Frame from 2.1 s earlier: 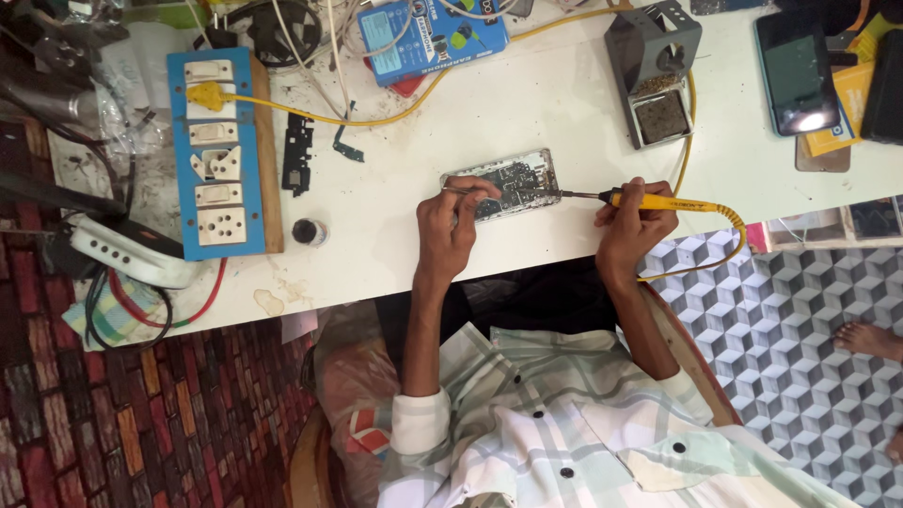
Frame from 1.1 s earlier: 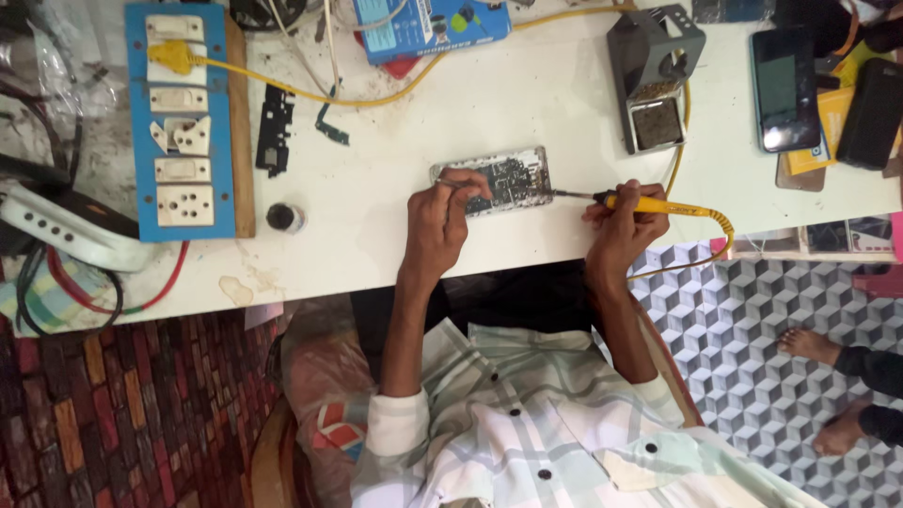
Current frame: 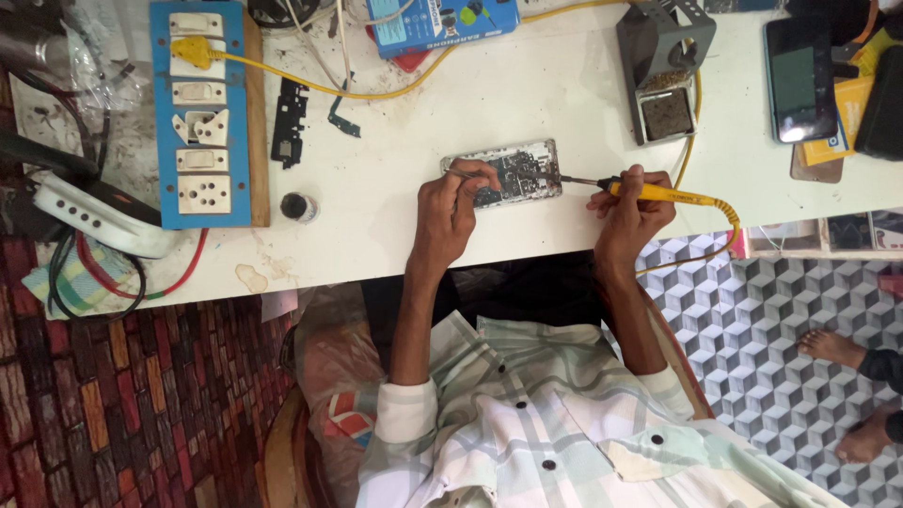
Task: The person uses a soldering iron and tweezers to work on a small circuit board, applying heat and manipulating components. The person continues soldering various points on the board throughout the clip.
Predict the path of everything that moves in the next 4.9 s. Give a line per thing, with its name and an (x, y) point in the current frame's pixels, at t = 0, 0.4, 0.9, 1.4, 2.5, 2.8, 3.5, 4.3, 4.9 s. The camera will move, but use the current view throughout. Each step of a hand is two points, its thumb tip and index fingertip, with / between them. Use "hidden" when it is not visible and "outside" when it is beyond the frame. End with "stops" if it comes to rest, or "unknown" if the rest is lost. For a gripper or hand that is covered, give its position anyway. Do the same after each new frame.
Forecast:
metal tweezers: (468, 175) (465, 174) (460, 166) (458, 167) (465, 154) (460, 138) (473, 150) (475, 159) (468, 157)
left hand: (475, 176)/(483, 179) (470, 176)/(476, 175) (469, 166)/(482, 168) (471, 163)/(484, 166) (465, 139)/(480, 141) (451, 119)/(470, 124) (478, 139)/(488, 133) (480, 156)/(493, 152) (478, 155)/(486, 160)

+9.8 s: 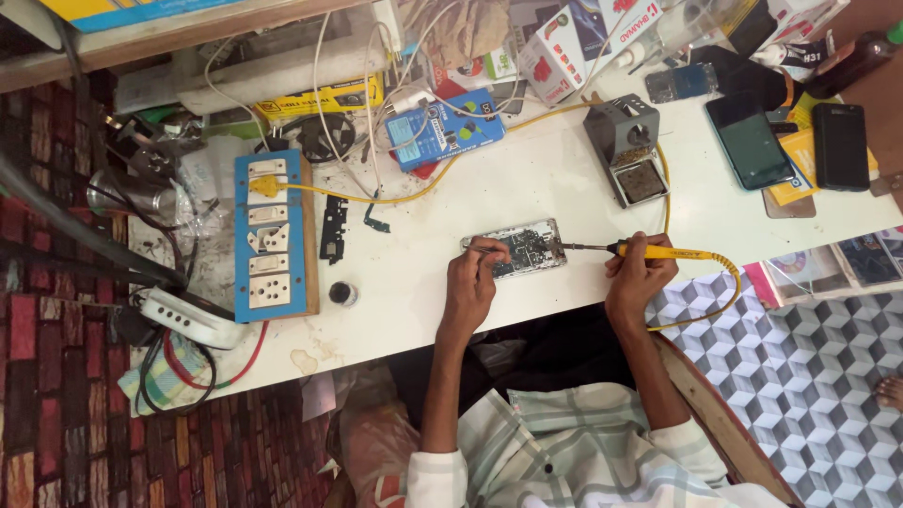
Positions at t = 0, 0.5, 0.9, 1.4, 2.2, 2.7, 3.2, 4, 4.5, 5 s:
right hand: (640, 232)/(635, 247) (647, 235)/(641, 248) (651, 239)/(647, 253) (651, 240)/(646, 254) (651, 238)/(645, 252) (648, 235)/(644, 250) (655, 240)/(651, 256) (652, 236)/(645, 249) stops

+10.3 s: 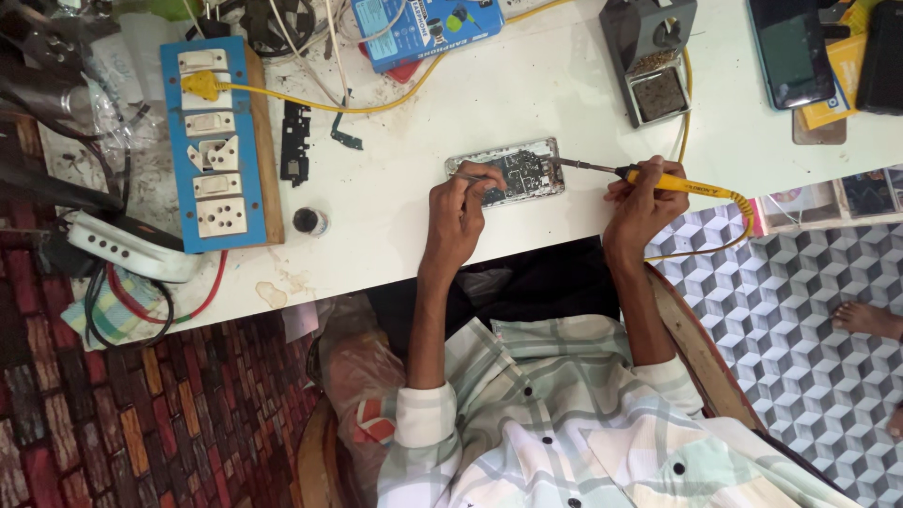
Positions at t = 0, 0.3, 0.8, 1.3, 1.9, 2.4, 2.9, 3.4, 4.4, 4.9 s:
right hand: (658, 157)/(643, 170) (660, 160)/(645, 172) (660, 156)/(642, 169) (663, 160)/(645, 173) (662, 158)/(643, 170) (660, 158)/(641, 172) (659, 157)/(638, 171) (662, 158)/(644, 171) (674, 155)/(656, 171) (673, 147)/(658, 173)

